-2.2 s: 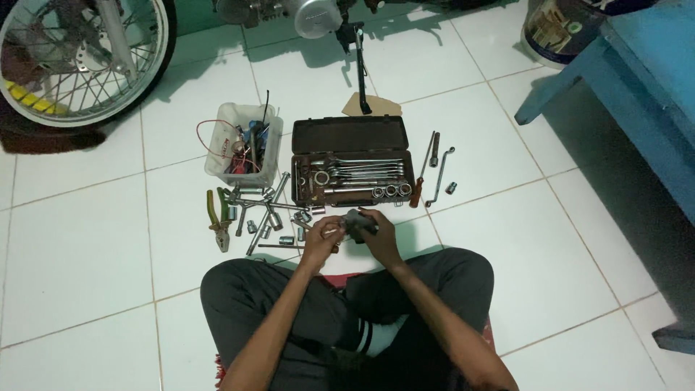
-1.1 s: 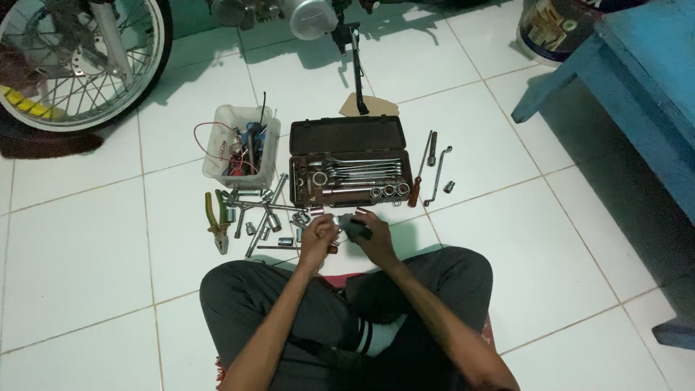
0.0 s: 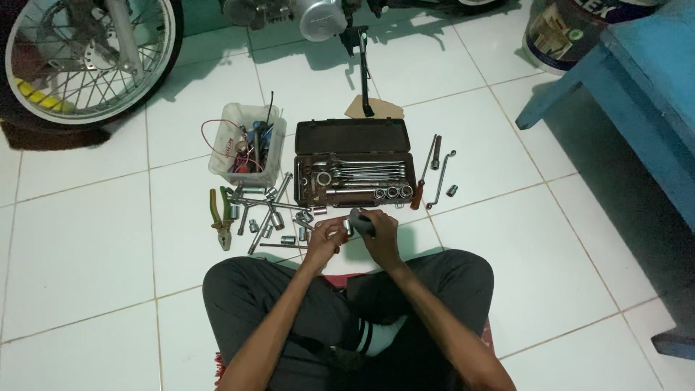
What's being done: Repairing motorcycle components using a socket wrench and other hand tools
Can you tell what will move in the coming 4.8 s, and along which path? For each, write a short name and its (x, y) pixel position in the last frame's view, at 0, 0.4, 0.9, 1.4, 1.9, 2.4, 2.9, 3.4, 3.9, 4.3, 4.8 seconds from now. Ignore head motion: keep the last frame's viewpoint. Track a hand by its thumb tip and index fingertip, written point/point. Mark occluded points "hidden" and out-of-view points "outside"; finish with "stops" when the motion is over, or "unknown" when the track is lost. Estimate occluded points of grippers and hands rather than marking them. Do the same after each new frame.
left hand: (345, 228)/(344, 218) (342, 227)/(341, 220) (337, 224)/(333, 216) (336, 224)/(331, 213) (342, 238)/(343, 226) (344, 232)/(339, 223) (342, 228)/(339, 218) (347, 232)/(344, 220) (347, 230)/(343, 221) (346, 234)/(342, 221) (344, 225)/(337, 218)
right hand: (359, 227)/(359, 213) (357, 232)/(355, 215) (354, 235)/(352, 220) (352, 237)/(351, 223) (353, 237)/(349, 224) (352, 237)/(350, 224) (360, 229)/(360, 213) (363, 226)/(364, 211) (364, 227)/(364, 211) (361, 232)/(361, 216) (361, 238)/(355, 220)

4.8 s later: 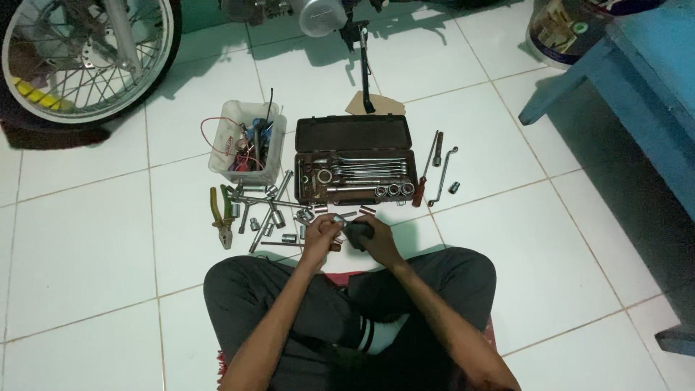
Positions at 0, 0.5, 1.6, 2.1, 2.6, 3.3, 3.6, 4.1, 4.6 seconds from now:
chrome socket: (338, 219) (339, 221) (341, 231) (343, 233) (343, 221) (337, 218) (340, 221) (341, 221) (346, 224)
left hand: (342, 223)/(336, 216) (341, 225)/(339, 214) (348, 235)/(346, 222) (349, 241)/(347, 228) (342, 222)/(340, 212) stops

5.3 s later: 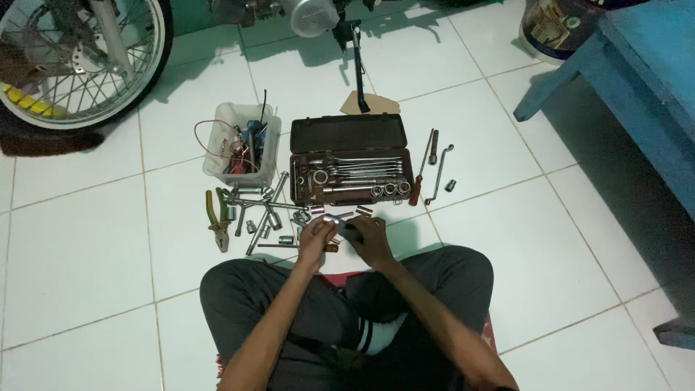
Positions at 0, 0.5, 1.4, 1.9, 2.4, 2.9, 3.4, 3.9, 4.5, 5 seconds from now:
dark grey cloth: (349, 231) (350, 231) (384, 236) stops
chrome socket: (330, 219) (334, 229) (341, 217) (366, 188) (362, 196) (362, 196) (364, 197) (363, 197) (367, 191) (367, 191)
left hand: (335, 222)/(331, 217) (341, 231)/(341, 221) (346, 225)/(341, 209) (374, 189)/(373, 179) (363, 188)/(369, 188) (362, 189)/(370, 187) (366, 190)/(373, 189) (364, 192)/(371, 187) (323, 178)/(324, 175) (289, 181)/(292, 177)
right hand: (344, 234)/(345, 224) (348, 235)/(346, 224) (357, 217)/(357, 210) (369, 184)/(369, 181) (377, 186)/(376, 184) (381, 191)/(379, 188) (380, 190)/(379, 187) (379, 190)/(376, 187) (376, 182)/(377, 181) (340, 202)/(336, 200)

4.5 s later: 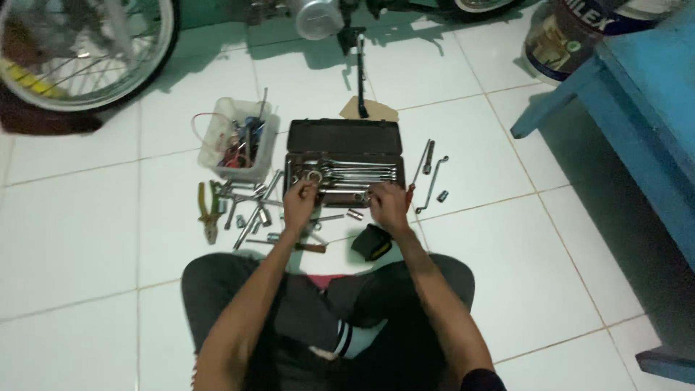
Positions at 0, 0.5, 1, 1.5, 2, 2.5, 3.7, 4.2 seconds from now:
dark grey cloth: (371, 242) (371, 242) (371, 242) (371, 242) (369, 247) (362, 244) (347, 219) (345, 219)
small chrome socket: (274, 237) (274, 237) (274, 237) (280, 235) (286, 233) (293, 231) (313, 212) (323, 213)
left hand: (313, 186)/(315, 184) (277, 188)/(281, 184) (259, 222)/(267, 224) (277, 250)/(277, 244) (292, 240)/(287, 234) (299, 234)/(294, 226) (313, 217)/(312, 210) (316, 218)/(319, 210)
right hand: (368, 194)/(368, 193) (329, 211)/(326, 209) (341, 231)/(337, 226) (332, 240)/(327, 236) (366, 229)/(371, 223) (368, 231)/(370, 225) (347, 225)/(350, 202) (339, 223)/(346, 205)

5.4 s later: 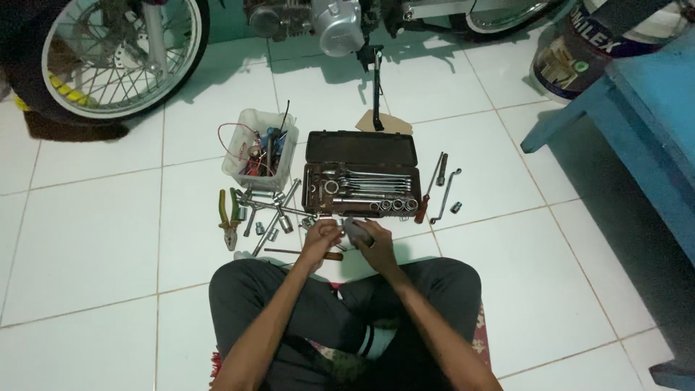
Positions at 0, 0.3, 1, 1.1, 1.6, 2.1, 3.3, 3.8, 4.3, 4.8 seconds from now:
right hand: (352, 236)/(354, 221) (360, 232)/(359, 219) (354, 238)/(353, 226) (353, 243)/(350, 227) (356, 242)/(353, 228) (357, 237)/(355, 225) (361, 240)/(356, 227) (362, 239)/(358, 222) (362, 237)/(357, 224) (367, 231)/(364, 221)

